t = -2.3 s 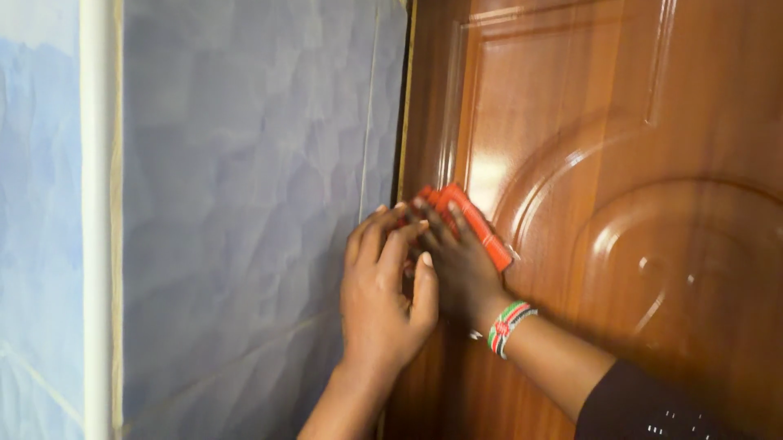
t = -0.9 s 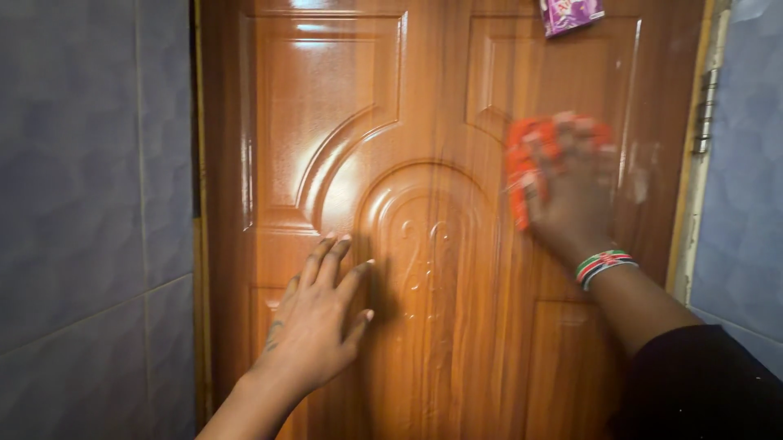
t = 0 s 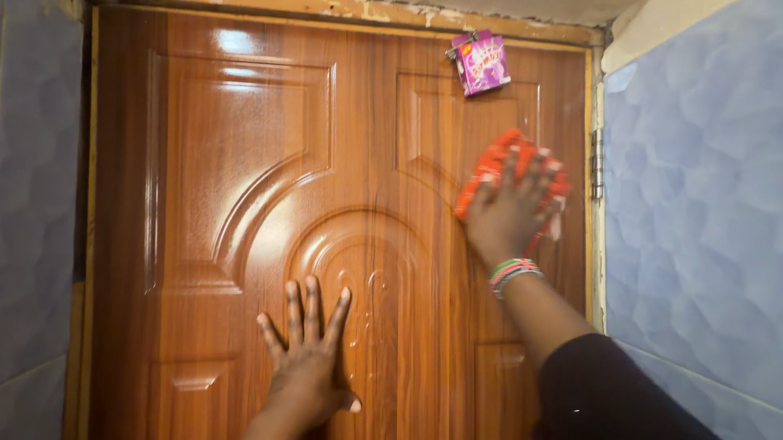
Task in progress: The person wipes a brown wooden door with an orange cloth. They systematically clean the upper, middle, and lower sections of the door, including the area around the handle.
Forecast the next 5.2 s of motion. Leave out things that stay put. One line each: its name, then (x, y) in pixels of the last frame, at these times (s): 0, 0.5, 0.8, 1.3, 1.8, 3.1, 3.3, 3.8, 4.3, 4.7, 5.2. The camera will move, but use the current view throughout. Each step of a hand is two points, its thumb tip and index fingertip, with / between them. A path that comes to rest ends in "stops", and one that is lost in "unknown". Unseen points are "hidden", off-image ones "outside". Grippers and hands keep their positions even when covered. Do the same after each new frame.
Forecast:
orange cloth: (514, 186) (454, 155) (524, 119) (549, 76) (565, 130) (418, 361) outside (470, 396) outside (579, 334) outside
purple air freshener pack: (482, 65) (482, 65) (497, 49) (499, 36) (494, 64) hidden hidden hidden hidden hidden hidden
left hand: (355, 415)/(340, 289) (348, 387)/(341, 285) (364, 328)/(351, 260) (349, 313)/(341, 274) (374, 374)/(357, 265) outside outside outside outside outside outside
right hand: (485, 181)/(509, 145) (436, 171)/(428, 128) (501, 129)/(508, 90) (527, 83)/(543, 44) (542, 139)/(551, 101) (377, 378)/(381, 330) outside (436, 408)/(454, 366) outside (547, 346)/(564, 306) outside

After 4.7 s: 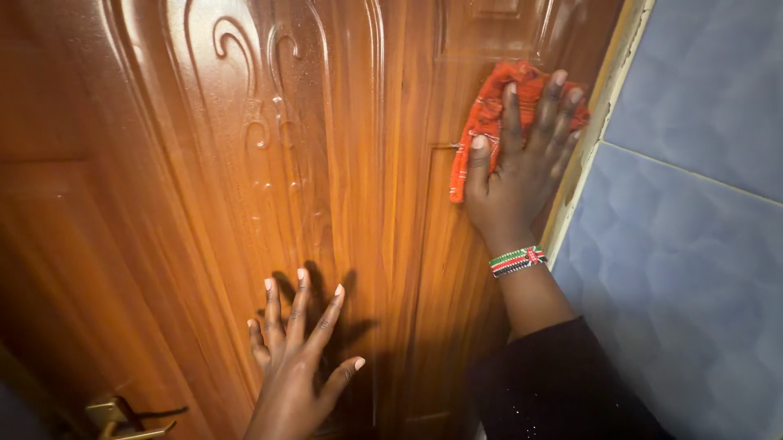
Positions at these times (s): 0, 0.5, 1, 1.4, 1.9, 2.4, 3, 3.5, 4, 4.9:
orange cloth: (516, 125) (481, 292) (410, 311) (293, 251) (197, 402) (148, 388) (100, 435) (86, 415) (18, 413) outside
left hand: (362, 359)/(342, 285) (372, 369)/(354, 298) (321, 403)/(291, 330) outside/(158, 397) outside (187, 380)/(139, 375) (119, 400)/(86, 419) (120, 373)/(64, 394) (72, 373)/outside outside
right hand: (475, 140)/(508, 87) (459, 303)/(479, 273) (379, 327)/(390, 292) (242, 274)/(232, 230) outside/(153, 417) (262, 392)/(246, 354) (322, 316)/(324, 272) (327, 311)/(330, 263) (326, 302)/(334, 259) (328, 288)/(340, 250)

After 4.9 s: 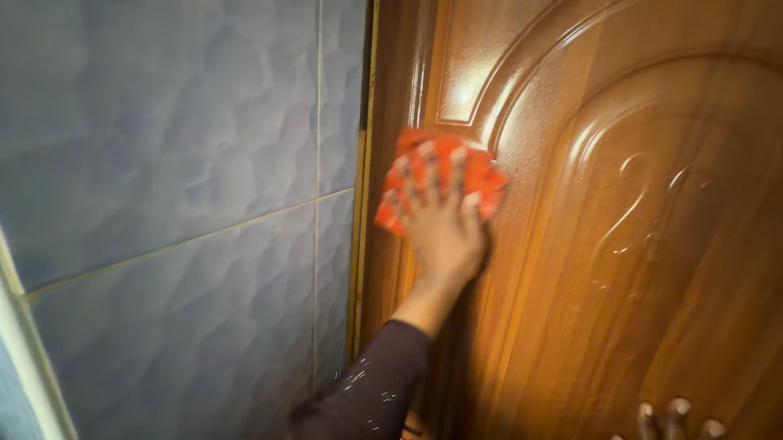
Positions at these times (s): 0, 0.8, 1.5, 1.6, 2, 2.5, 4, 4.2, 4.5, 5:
orange cloth: (440, 183) (446, 245) (724, 224) (709, 272) (730, 385) outside outside outside outside (648, 172)
left hand: (473, 198)/(454, 151) (483, 259)/(460, 216) outside (745, 365)/outside (766, 429)/(773, 379) (617, 410)/(661, 426) (623, 304)/(611, 242) (573, 261)/(561, 210) (524, 188)/(511, 137) (551, 149)/(529, 89)
right hand: (631, 400)/(669, 371) (637, 392)/(678, 367) outside outside outside outside outside outside outside (580, 205)/(570, 145)

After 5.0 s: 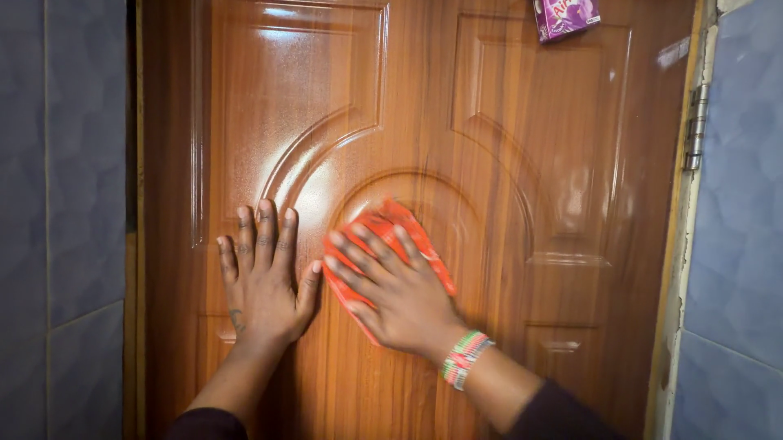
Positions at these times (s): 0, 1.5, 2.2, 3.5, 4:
orange cloth: (387, 269) (334, 326) (504, 283) (378, 364) (483, 180)
left hand: (316, 259)/(287, 209) (266, 312)/(247, 240) (281, 330)/(267, 264) (278, 346)/(249, 274) (249, 264)/(209, 210)
right hand: (348, 305)/(328, 255) (310, 382)/(270, 343) (469, 304)/(470, 251) (352, 417)/(314, 382) (446, 201)/(441, 147)

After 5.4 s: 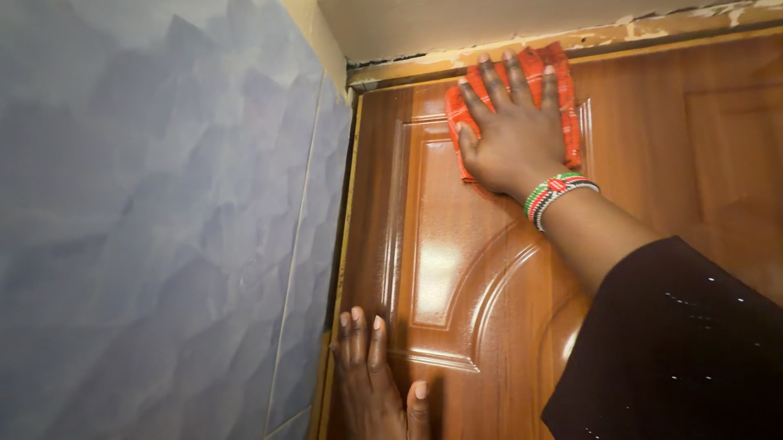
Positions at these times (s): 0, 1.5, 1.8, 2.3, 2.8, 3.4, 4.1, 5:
orange cloth: (514, 112) (651, 220) (496, 343) (678, 260) (507, 211) (688, 133) outside outside
left hand: (421, 382)/(372, 321) (412, 390)/(374, 335) (418, 391)/(379, 335) (425, 394)/(389, 337) (424, 390)/(391, 334) (436, 388)/(403, 334) (663, 368)/(632, 293) outside/(734, 257)
right hand: (463, 131)/(465, 81) (593, 228)/(599, 172) (449, 369)/(431, 314) (636, 281)/(613, 221) (465, 229)/(454, 184) (629, 140)/(635, 85) outside outside

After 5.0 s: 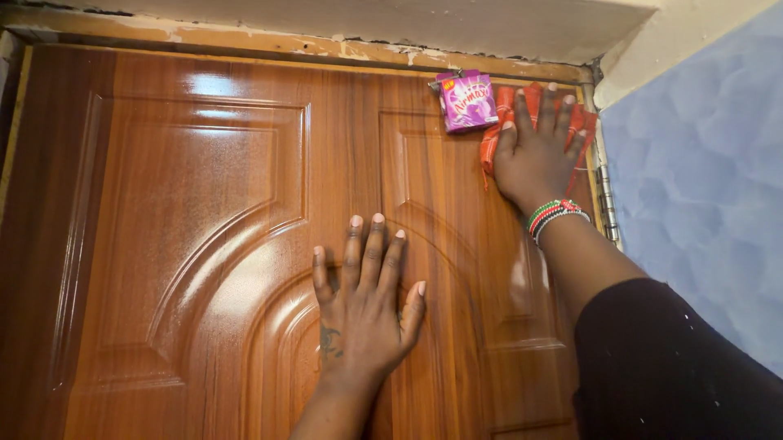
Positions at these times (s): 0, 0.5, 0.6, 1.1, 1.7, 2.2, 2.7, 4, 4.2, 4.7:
orange cloth: (538, 132) (457, 157) (448, 159) (475, 172) (528, 108) (554, 117) (566, 188) outside outside (375, 430)
purple air freshener pack: (467, 101) (436, 82) (435, 83) (452, 90) (475, 97) (473, 102) (473, 102) hidden hidden hidden
left hand: (418, 286)/(394, 234) (418, 287)/(393, 235) (418, 287)/(393, 235) (412, 288)/(389, 238) (417, 288)/(391, 240) (416, 290)/(389, 244) (424, 304)/(403, 254) outside/(479, 435) outside outside
right hand: (506, 131)/(519, 95) (422, 145)/(432, 110) (414, 151)/(420, 115) (447, 182)/(438, 142) (494, 117)/(497, 81) (527, 118)/(526, 82) (536, 200)/(526, 163) outside/(528, 404) outside outside/(342, 391)

